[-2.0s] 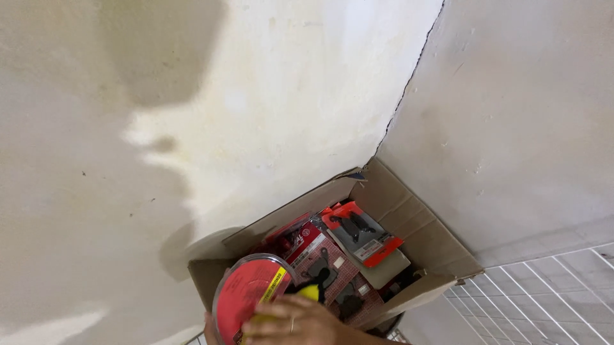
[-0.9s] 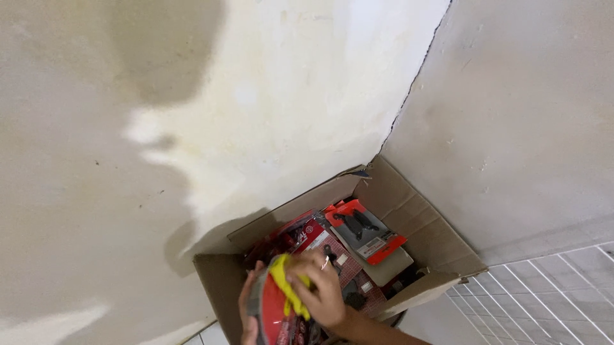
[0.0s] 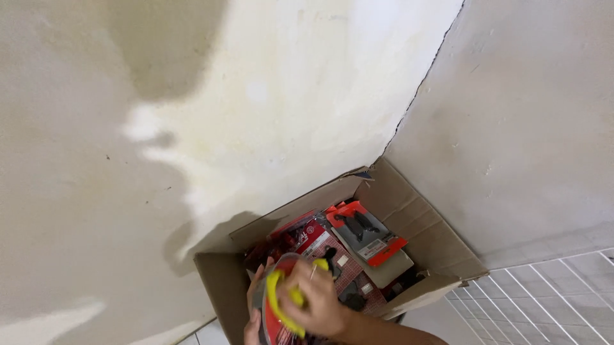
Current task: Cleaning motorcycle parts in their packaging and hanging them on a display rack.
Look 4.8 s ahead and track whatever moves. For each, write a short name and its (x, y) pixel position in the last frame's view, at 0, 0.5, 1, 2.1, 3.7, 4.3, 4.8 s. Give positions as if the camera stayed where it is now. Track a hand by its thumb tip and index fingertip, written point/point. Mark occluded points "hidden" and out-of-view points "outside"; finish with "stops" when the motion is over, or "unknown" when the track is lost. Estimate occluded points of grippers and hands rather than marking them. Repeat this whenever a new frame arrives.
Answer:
round red and black brake shoe pack: (283, 305) (287, 292) (275, 309) (274, 312) (337, 305) hidden hidden
yellow cleaning cloth: (286, 298) (283, 301) (290, 274) (287, 287) (373, 303) stops
left hand: (253, 312)/(258, 268) (249, 299)/(264, 264) (227, 304)/(248, 272) (256, 299)/(265, 278) unknown
right hand: (284, 296)/(289, 295) (271, 303)/(280, 300) (274, 279)/(281, 280) (269, 286)/(278, 287) (378, 330)/(372, 311) outside unknown

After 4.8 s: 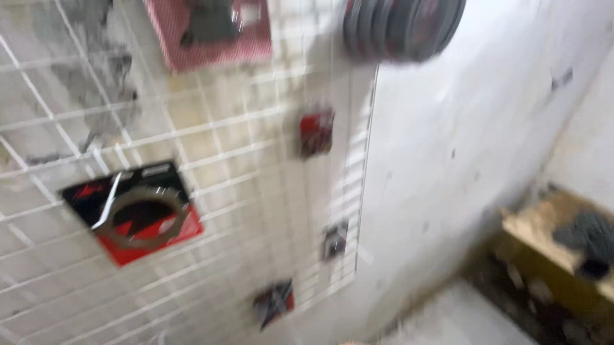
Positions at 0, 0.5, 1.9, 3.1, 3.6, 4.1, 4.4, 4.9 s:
round red and black brake shoe pack: hidden (419, 335) outside (558, 198) hidden hidden hidden hidden
yellow cleaning cloth: outside outside outside outside outside outside outside (255, 298)

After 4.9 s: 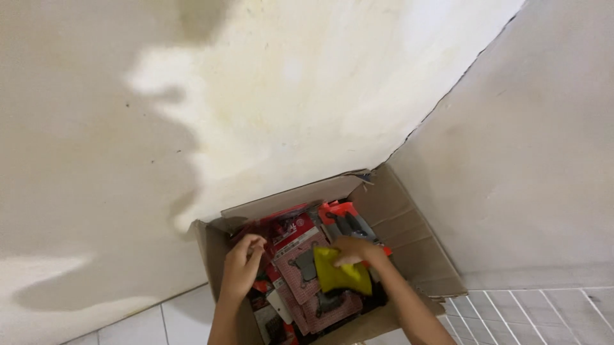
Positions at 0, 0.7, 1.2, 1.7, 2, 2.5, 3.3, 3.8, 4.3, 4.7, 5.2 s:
yellow cleaning cloth: (341, 272) (305, 262) (289, 293) (263, 332) (259, 343) (250, 305) (224, 317) outside outside outside outside
small clear blister pack with red card: hidden hidden hidden hidden hidden (209, 323) outside outside outside outside outside
left hand: (261, 245)/(263, 245) (209, 264)/(212, 265) (193, 290)/(197, 290) (193, 313)/(195, 314) (188, 332)/(191, 330) (187, 332)/(187, 326) outside outside outside outside outside
right hand: (336, 268)/(337, 254) (283, 243)/(288, 241) (263, 284)/(273, 277) (229, 326)/(219, 328) (229, 331)/(220, 334) (230, 303)/(224, 299) (225, 300)/(220, 286) outside (239, 330)/outside (244, 317)/(244, 308) outside

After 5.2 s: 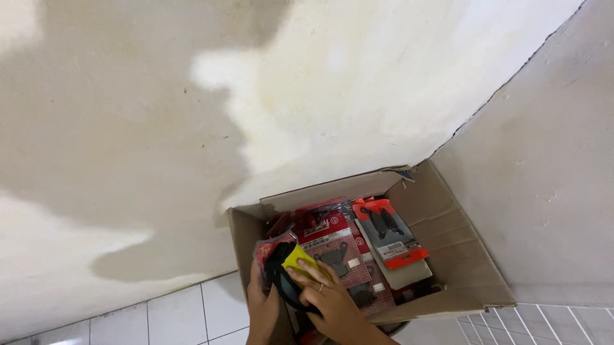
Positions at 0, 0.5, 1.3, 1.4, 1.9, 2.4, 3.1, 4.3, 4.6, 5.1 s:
yellow cleaning cloth: (296, 272) (305, 273) (290, 275) (290, 272) (297, 280) (313, 270) (373, 252) (307, 265) (294, 279) (295, 295)
small clear blister pack with red card: (272, 259) (282, 261) (278, 257) (277, 256) (276, 257) (268, 258) (293, 273) (291, 272) (288, 273) (292, 269)
left hand: (276, 278)/(264, 252) (292, 280)/(279, 254) (282, 276)/(275, 251) (277, 282)/(272, 250) (279, 269)/(269, 251) (274, 271)/(256, 252) (262, 258)/(271, 240) (275, 265)/(284, 246) (271, 262)/(284, 243) (255, 266)/(283, 244)
right hand: (305, 307)/(310, 306) (299, 290)/(305, 273) (291, 312)/(291, 301) (290, 307)/(289, 295) (303, 291)/(293, 281) (331, 288)/(333, 258) (386, 241)/(399, 221) (300, 266)/(303, 248) (292, 274)/(297, 262) (283, 298)/(291, 287)

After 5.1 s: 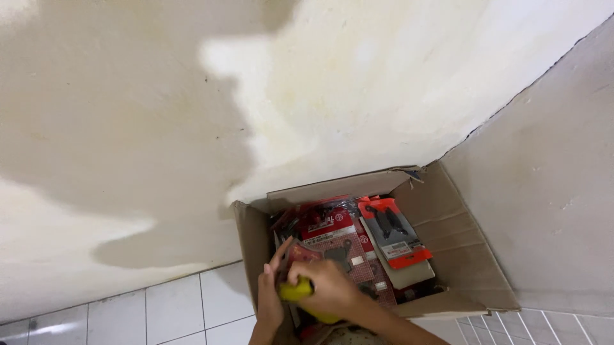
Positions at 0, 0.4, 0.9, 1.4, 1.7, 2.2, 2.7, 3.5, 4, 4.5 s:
yellow cleaning cloth: (301, 292) (302, 291) (299, 289) (310, 271) (319, 273) (324, 267) (315, 307) (298, 275) (317, 259) (307, 269)
small clear blister pack with red card: (299, 266) (299, 266) (301, 267) (294, 279) (294, 276) (299, 280) (295, 274) (293, 279) (295, 276) (302, 285)
left hand: (263, 262)/(290, 240) (260, 266)/(290, 240) (261, 267)/(288, 239) (257, 271)/(283, 243) (257, 269)/(281, 242) (264, 268)/(290, 245) (257, 263)/(285, 241) (274, 264)/(289, 245) (278, 269)/(279, 246) (281, 268)/(290, 248)
right hand: (289, 295)/(298, 285) (289, 296)/(298, 283) (290, 294)/(299, 282) (307, 272)/(317, 262) (307, 283)/(315, 275) (321, 274)/(325, 262) (316, 308)/(313, 303) (297, 269)/(306, 267) (314, 265)/(319, 253) (307, 271)/(313, 259)

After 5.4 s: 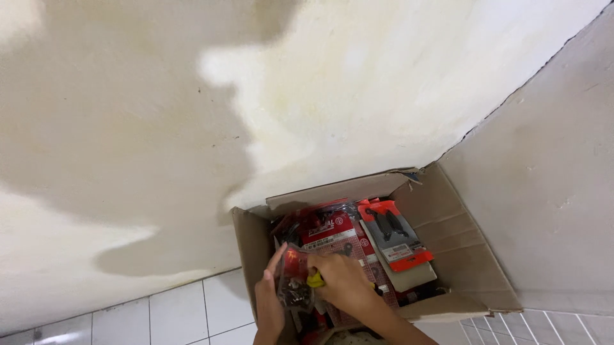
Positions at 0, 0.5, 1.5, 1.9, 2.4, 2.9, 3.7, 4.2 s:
yellow cleaning cloth: (317, 280) (301, 286) (303, 261) (308, 265) (304, 277) (308, 267) (319, 271) (333, 261)
left hand: (267, 266)/(286, 246) (265, 264)/(289, 245) (256, 275)/(288, 247) (261, 271)/(286, 247) (263, 266)/(278, 246) (282, 269)/(289, 252) (262, 267)/(270, 248) (261, 267)/(268, 247)
right hand: (307, 282)/(311, 269) (301, 289)/(305, 279) (296, 271)/(301, 263) (295, 276)/(304, 267) (305, 275)/(313, 268) (301, 269)/(312, 261) (313, 284)/(304, 261) (324, 260)/(331, 244)

